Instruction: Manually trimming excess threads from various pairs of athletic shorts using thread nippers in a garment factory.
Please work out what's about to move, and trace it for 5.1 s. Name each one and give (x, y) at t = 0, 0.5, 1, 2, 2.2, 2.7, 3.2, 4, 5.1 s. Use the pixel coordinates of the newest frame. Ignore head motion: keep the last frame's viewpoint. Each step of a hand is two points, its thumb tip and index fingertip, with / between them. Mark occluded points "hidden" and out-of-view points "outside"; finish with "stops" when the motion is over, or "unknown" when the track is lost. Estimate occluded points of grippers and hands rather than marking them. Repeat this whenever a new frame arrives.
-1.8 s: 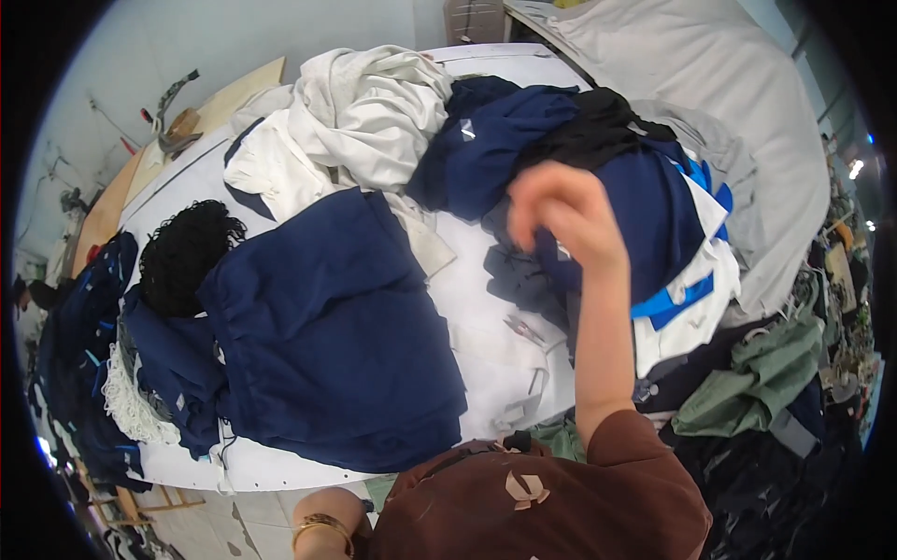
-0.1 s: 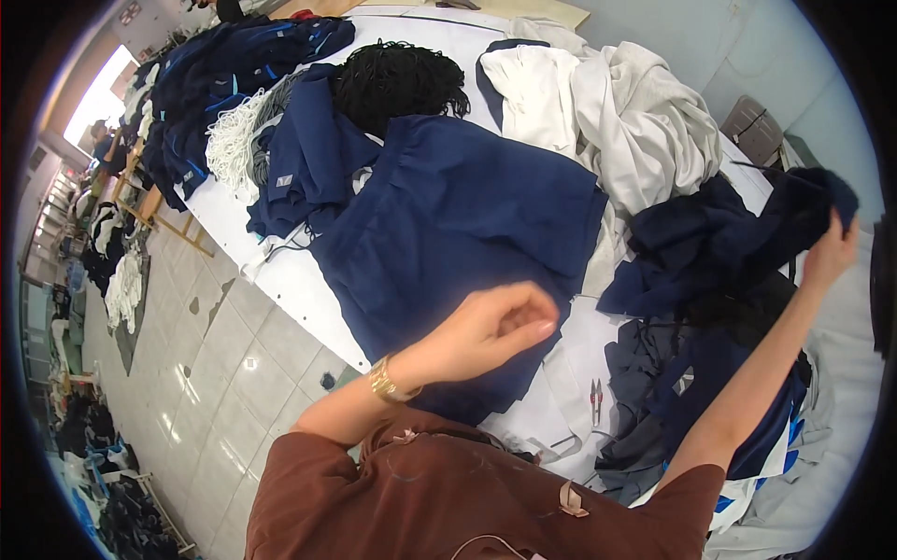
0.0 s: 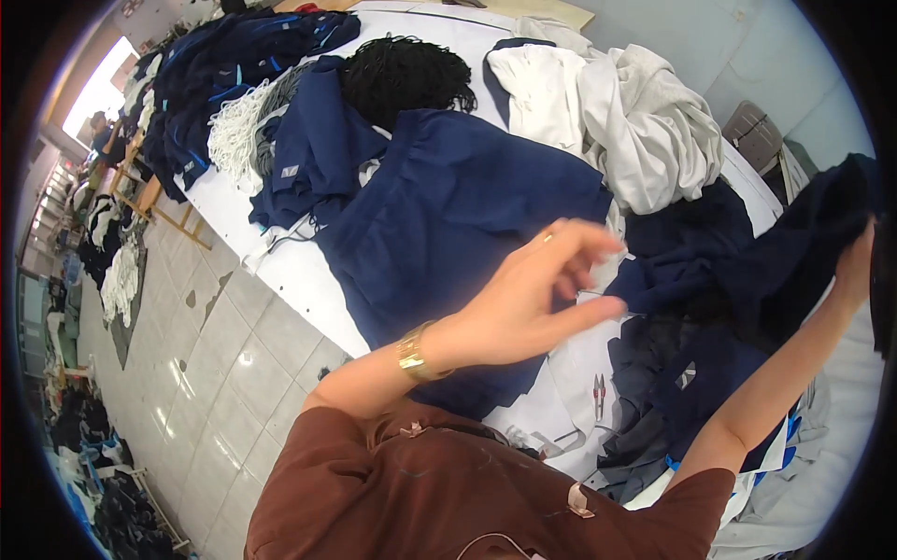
navy athletic shorts: (785, 252) (512, 316) (476, 339) (460, 324) (470, 321) (450, 327) (469, 324) (474, 334) (515, 340)
left hand: (607, 312)/(614, 250) (489, 273)/(478, 203) (421, 267)/(419, 254) (392, 253)/(408, 261) (400, 255)/(418, 263) (403, 260)/(419, 267) (434, 269)/(430, 259) (449, 287)/(448, 253) (483, 329)/(514, 287)
right hand: (850, 226)/(855, 210) (523, 250)/(508, 211) (539, 296)/(538, 290) (510, 304)/(512, 305) (538, 291)/(533, 295) (467, 291)/(467, 277) (487, 325)/(497, 320) (469, 294)/(461, 253) (570, 303)/(566, 296)

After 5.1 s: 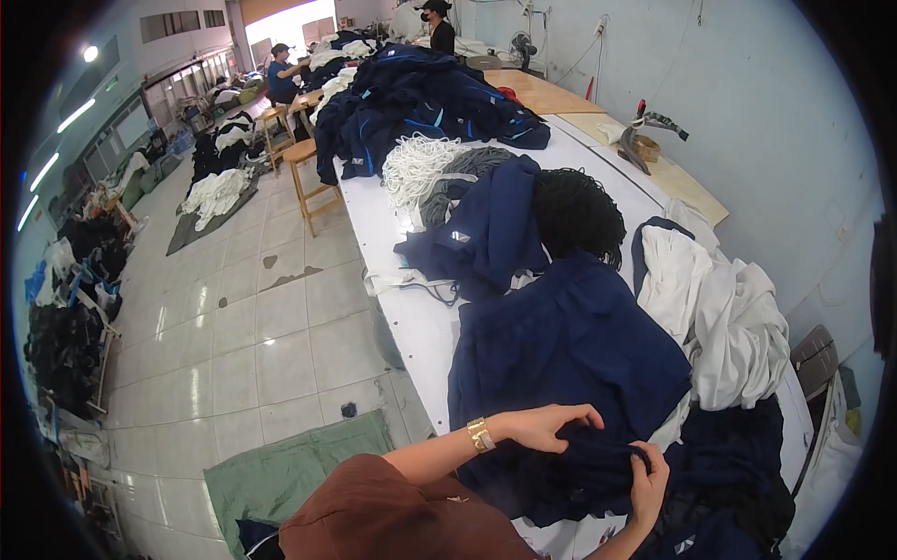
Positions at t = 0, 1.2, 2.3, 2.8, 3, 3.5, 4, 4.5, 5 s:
navy athletic shorts: (582, 469) (571, 473) (574, 472) (561, 468) (558, 481) (560, 482) (569, 478) stops
red-handled thread nippers: (607, 535) (607, 535) (627, 532) (613, 439) (617, 448) (620, 452) (649, 456) (614, 446) (609, 447)
left hand: (564, 450)/(603, 428) (583, 444)/(587, 429) (587, 434)/(580, 428) (579, 444)/(584, 430) (584, 462)/(591, 447) (599, 454)/(600, 442) (586, 448)/(586, 438) stops
right hand: (635, 456)/(633, 450) (604, 441)/(604, 439) (630, 527)/(632, 526) (584, 436)/(602, 425) (602, 442)/(606, 444) (607, 444)/(611, 448) (631, 466)/(628, 450) (602, 456)/(618, 448) (598, 457)/(613, 447)

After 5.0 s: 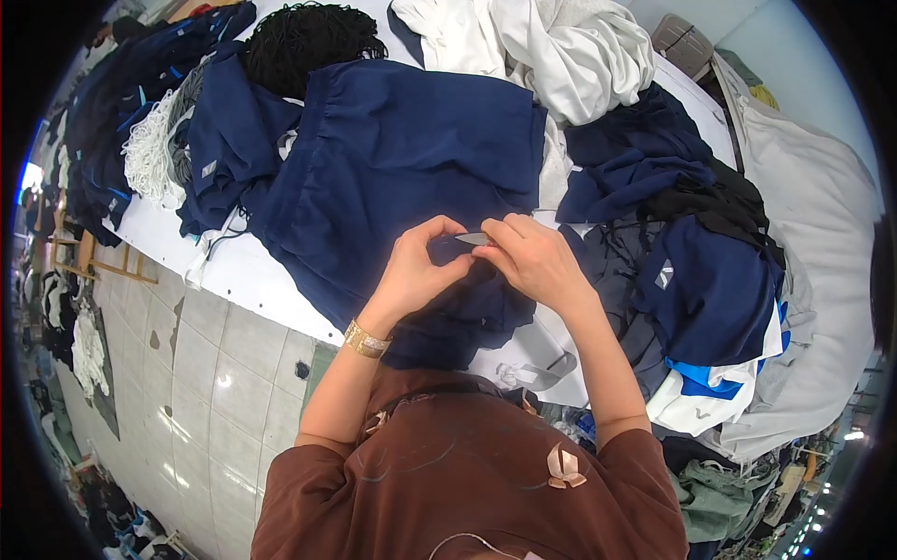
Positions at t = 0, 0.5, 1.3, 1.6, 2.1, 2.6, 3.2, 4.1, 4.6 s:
navy athletic shorts: (469, 294) (481, 278) (474, 271) (483, 270) (486, 258) (490, 268) (521, 289) (526, 296) (532, 297)
red-handled thread nippers: (478, 239) (553, 223) (567, 277) (573, 277) (583, 271) (580, 296) (604, 308) (628, 304) (619, 300)
left hand: (469, 258)/(460, 244) (466, 260)/(463, 223) (412, 267)/(392, 304) (414, 274)/(424, 281) (406, 261)/(434, 246) (405, 282)/(424, 280) (458, 321)/(425, 318) (484, 265)/(471, 259) (497, 293)/(512, 276)
right hand: (484, 252)/(491, 230) (512, 223)/(516, 228) (540, 269)/(542, 275) (545, 270)/(545, 273) (581, 257)/(557, 242) (564, 288)/(551, 284) (600, 300)/(605, 284) (606, 292)/(600, 286) (595, 288)/(592, 285)

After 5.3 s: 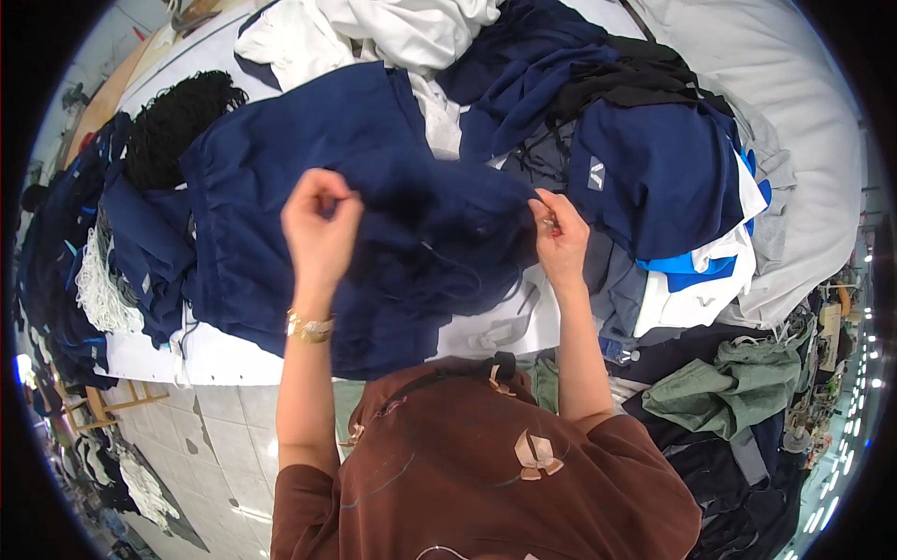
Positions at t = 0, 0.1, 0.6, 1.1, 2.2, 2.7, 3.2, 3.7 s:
navy athletic shorts: (442, 238) (422, 249) (416, 248) (408, 259) (413, 122) (364, 116) (474, 127) (300, 211)
red-handled thread nippers: (549, 224) (552, 219) (539, 180) (508, 174) (641, 42) outside outside hidden
left hand: (350, 195)/(345, 197) (311, 198)/(309, 203) (302, 224)/(302, 222) (304, 221)/(306, 220) (232, 78)/(216, 96) (170, 55)/(159, 70) (376, 266)/(342, 259) (208, 317)/(184, 322)
right hand: (533, 204)/(537, 193) (534, 202)/(536, 193) (503, 179)/(503, 188) (495, 175)/(496, 177) (597, 32)/(620, 54) (601, 20)/(640, 17) outside (191, 170)/(175, 167)

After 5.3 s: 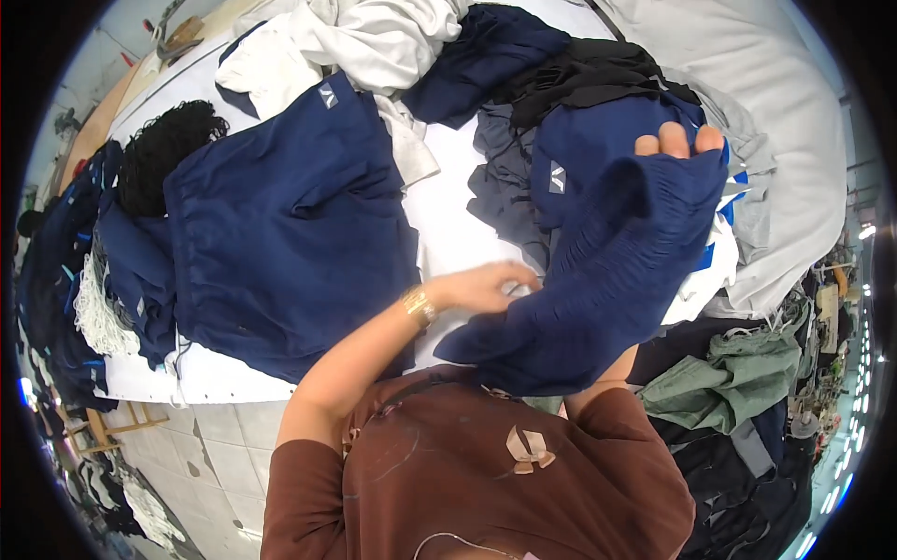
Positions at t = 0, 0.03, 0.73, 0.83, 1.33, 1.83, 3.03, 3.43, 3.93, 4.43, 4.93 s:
navy athletic shorts: (610, 273) (600, 271) (387, 295) (391, 293) (375, 299) (392, 300) (390, 298) (392, 291) (399, 291) (403, 287) (402, 284)
red-handled thread nippers: (516, 288) (509, 295) (459, 223) (421, 249) (426, 250) (459, 289) (474, 184) (473, 179) (464, 183) (464, 164) (461, 170)
left hand: (517, 299)/(535, 278) (517, 316)/(531, 299) (298, 302)/(297, 285) (301, 301)/(296, 282) (311, 324)/(270, 275) (342, 351)/(291, 290) (296, 296)/(292, 275) (293, 296)/(291, 274) (346, 262)/(310, 239) (343, 238)/(358, 245) (358, 269)/(366, 261)
right hand: (664, 172)/(664, 143) (672, 160)/(670, 125) (462, 224)/(439, 206) (422, 246)/(397, 239) (434, 240)/(419, 234) (440, 294)/(443, 269) (452, 186)/(450, 195) (450, 185)/(448, 193) (433, 190)/(430, 196) (436, 172)/(433, 182) (432, 172)/(429, 179)

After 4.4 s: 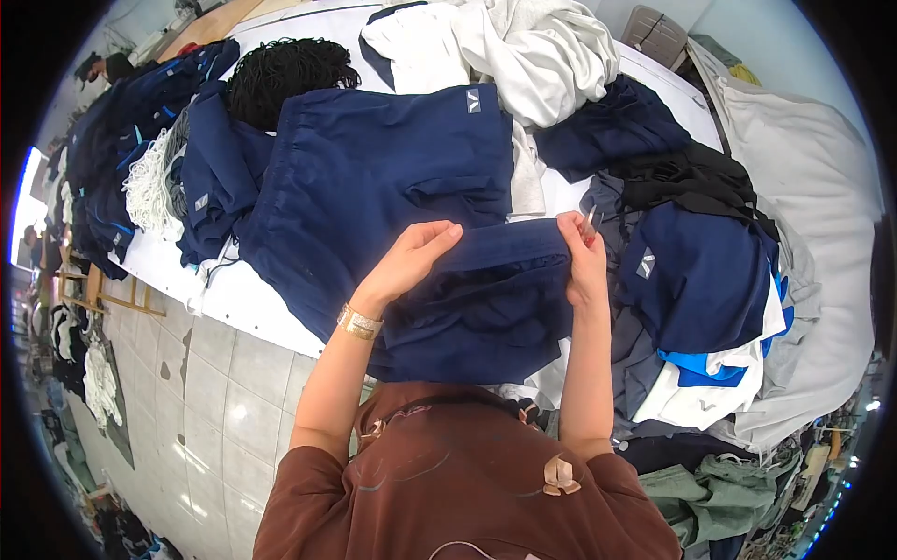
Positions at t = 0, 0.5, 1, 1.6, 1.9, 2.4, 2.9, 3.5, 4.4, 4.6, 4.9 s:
navy athletic shorts: (484, 301) (482, 298) (472, 303) (528, 310) (351, 375) (192, 477) (308, 439) (130, 370) (162, 342) (148, 317) (137, 304)
red-handled thread nippers: (589, 220) (580, 223) (555, 252) (512, 374) (578, 264) (560, 283) (541, 302) stops
white fabric strip: (203, 280) (203, 280) (203, 280) (203, 280) (203, 280) (203, 280) (203, 280) (209, 288) (188, 270) (186, 312) (193, 293)
left hand: (461, 233)/(468, 246) (459, 267)/(466, 263) (464, 264)/(471, 260) (484, 357)/(496, 321) (259, 366)/(252, 357) (135, 488)/(115, 479) (343, 439)/(331, 404) (116, 386)/(116, 387) (142, 320)/(155, 321) (114, 296)/(120, 299) (75, 294)/(79, 285)
right hand: (563, 215)/(555, 222) (555, 213)/(548, 218) (531, 228)/(537, 229) (484, 370)/(489, 348) (564, 259)/(566, 250) (503, 273)/(513, 244) (323, 422)/(286, 426) (204, 272)/(208, 270) (155, 300)/(155, 299) (182, 318)/(181, 307) (242, 290)/(243, 287)

